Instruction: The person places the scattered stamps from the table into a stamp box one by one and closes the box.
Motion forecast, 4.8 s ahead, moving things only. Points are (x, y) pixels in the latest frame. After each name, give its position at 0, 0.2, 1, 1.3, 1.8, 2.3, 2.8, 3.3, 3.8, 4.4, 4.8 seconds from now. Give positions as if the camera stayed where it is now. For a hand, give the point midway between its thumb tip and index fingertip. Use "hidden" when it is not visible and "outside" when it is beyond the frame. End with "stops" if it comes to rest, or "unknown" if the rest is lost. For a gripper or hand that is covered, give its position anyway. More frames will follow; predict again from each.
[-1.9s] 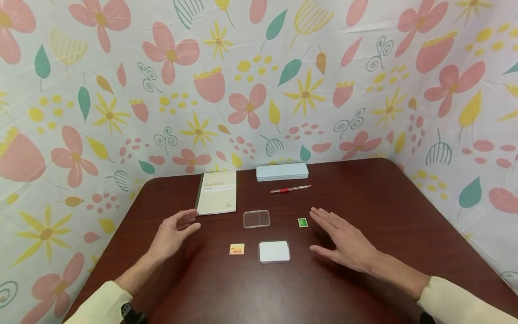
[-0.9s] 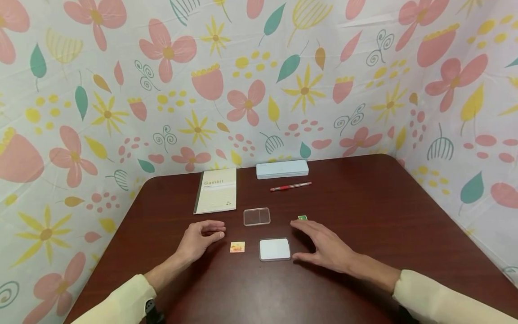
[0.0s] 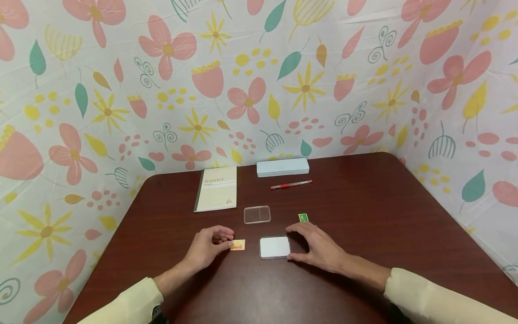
orange and yellow stamp: (238, 245) (238, 245) (238, 245) (238, 245) (238, 244) (237, 244) (238, 245) (240, 234) (248, 228) (262, 236) (268, 243)
left hand: (242, 240) (243, 241) (242, 242) (242, 243) (244, 244) (243, 245) (243, 242) (247, 233) (253, 227) (267, 234) (273, 240)

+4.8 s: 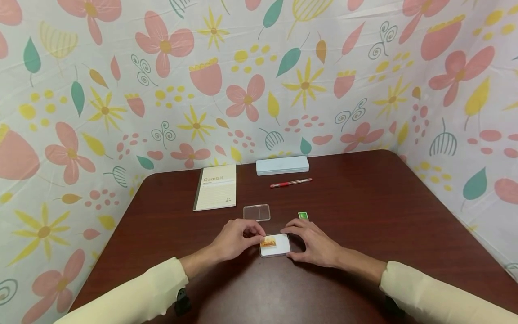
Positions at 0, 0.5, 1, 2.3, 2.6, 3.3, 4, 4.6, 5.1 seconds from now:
left hand: (272, 239) (274, 241) (273, 241) (273, 241) (273, 242) (272, 239) (272, 228) (272, 233) (273, 241)

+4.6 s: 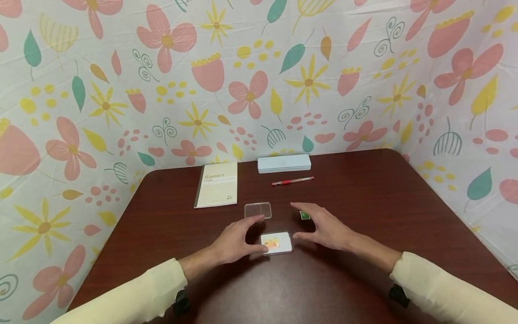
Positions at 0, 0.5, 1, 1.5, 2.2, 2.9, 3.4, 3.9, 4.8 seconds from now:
left hand: (274, 232) (275, 239) stops
right hand: (301, 220) (309, 214) (314, 212) stops

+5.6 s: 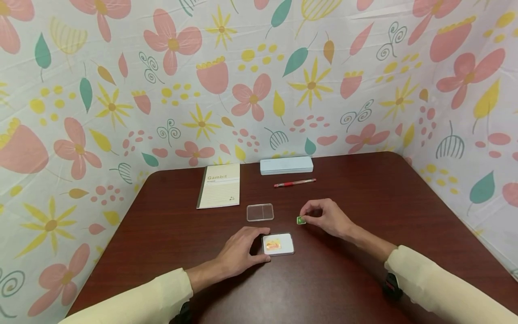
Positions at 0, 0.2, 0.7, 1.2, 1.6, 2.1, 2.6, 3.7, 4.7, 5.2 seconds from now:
green stamp: (301, 221) (297, 225) (290, 234) (288, 240) stops
right hand: (310, 219) (306, 224) (298, 232) (295, 237) stops

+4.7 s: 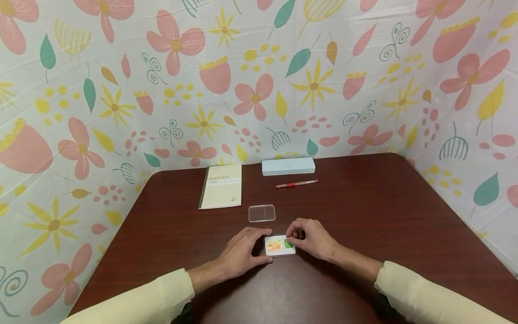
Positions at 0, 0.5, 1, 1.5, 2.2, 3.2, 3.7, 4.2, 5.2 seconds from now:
left hand: (281, 245) (281, 245) (281, 244) (280, 244) (280, 244) (259, 208) (261, 209) (262, 211) (263, 214)
right hand: (296, 240) (296, 238) (296, 239) (296, 239) (297, 238) (289, 205) (282, 209) (279, 210) (280, 213)

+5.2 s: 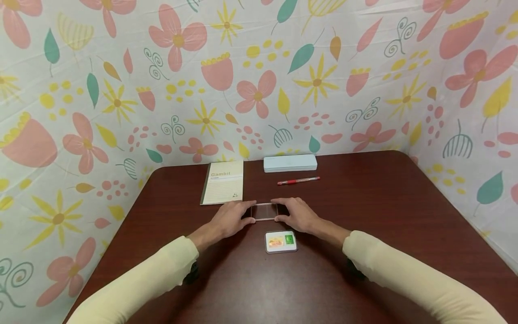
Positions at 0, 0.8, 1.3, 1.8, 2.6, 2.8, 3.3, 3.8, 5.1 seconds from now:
clear plastic box lid: (265, 212) (269, 218) (275, 225) (280, 235) (281, 240) stops
left hand: (264, 211) (268, 218) (273, 227) (279, 235) (281, 242) stops
right hand: (281, 210) (286, 217) (293, 224) (299, 233) (299, 239) stops

